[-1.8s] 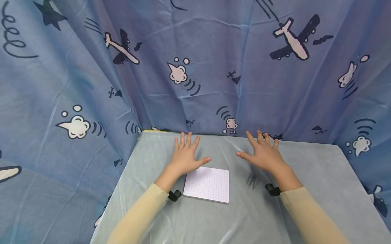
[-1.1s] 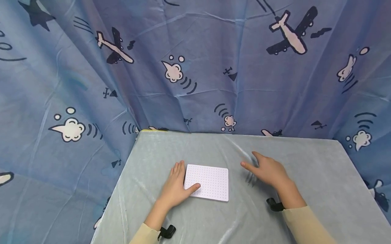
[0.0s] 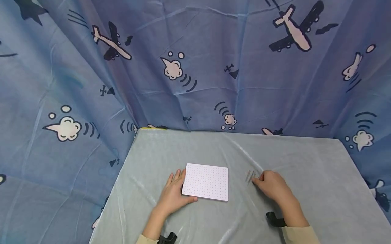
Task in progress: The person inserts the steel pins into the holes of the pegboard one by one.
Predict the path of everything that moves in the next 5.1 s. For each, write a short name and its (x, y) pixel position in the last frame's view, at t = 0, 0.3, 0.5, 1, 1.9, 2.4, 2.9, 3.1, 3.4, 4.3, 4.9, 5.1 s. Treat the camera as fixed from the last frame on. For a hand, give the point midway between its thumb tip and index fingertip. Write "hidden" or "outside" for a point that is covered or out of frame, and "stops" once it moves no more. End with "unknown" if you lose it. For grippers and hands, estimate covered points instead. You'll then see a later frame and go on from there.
thin steel pin: hidden hidden hidden (250, 182) (241, 173) (223, 174) (210, 176) stops
right hand: (263, 183) (263, 182) (262, 182) (263, 183) (249, 170) (230, 170) (218, 172) (216, 173) (215, 174) stops

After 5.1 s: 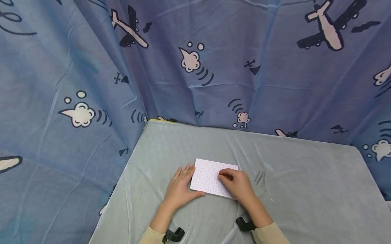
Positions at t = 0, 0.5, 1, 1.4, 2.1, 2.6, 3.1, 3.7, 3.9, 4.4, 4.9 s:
thin steel pin: hidden hidden hidden hidden hidden (262, 181) (265, 179) (266, 179) (266, 179) (255, 177) (237, 180)
right hand: (225, 176) (245, 172) (266, 174) (272, 177) (271, 180) (273, 181) (274, 179) (275, 177) (275, 177) (263, 175) (246, 179)

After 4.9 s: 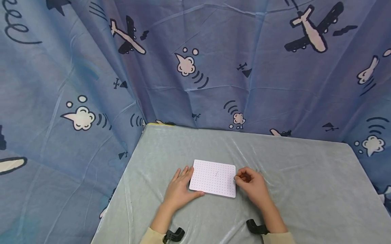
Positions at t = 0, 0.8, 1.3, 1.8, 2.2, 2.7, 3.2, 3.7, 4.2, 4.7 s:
thin steel pin: (234, 179) (218, 178) stops
right hand: (243, 177) (226, 178) (224, 179) (223, 180) (224, 180) (224, 181) (225, 181) (231, 179) (245, 176) (263, 173)

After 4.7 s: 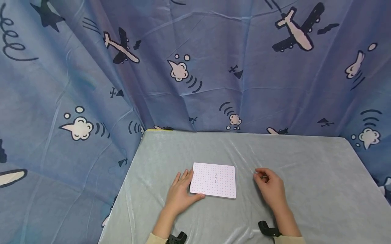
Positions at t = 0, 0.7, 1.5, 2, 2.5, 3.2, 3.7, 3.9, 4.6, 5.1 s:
thin steel pin: hidden hidden (259, 176) (260, 176) (260, 175) (248, 176) (234, 176) (227, 177) (219, 177) (218, 178)
right hand: (261, 172) (268, 177) (269, 177) (269, 177) (268, 175) (256, 173) (241, 173) (235, 175) (226, 176) (225, 177)

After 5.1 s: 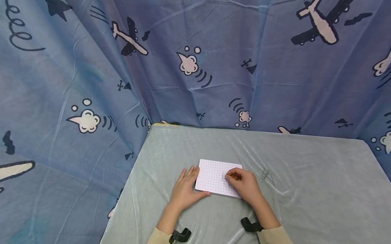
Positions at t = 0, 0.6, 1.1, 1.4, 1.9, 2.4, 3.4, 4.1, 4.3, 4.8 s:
right hand: (233, 177) (232, 178) (232, 178) (233, 178) (244, 175) (255, 173) (274, 171) (278, 178) stops

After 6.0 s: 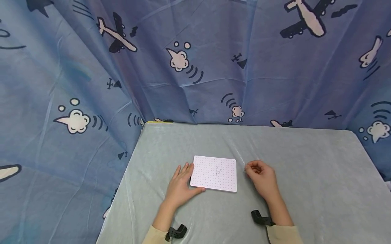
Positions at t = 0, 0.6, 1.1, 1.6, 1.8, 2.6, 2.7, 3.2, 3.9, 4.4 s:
thin steel pin: (246, 169) (233, 172) (231, 173) stops
right hand: (252, 166) (241, 170) (238, 171) (237, 173) (236, 174) (236, 174) (236, 174) (242, 170) (264, 164) (268, 167)

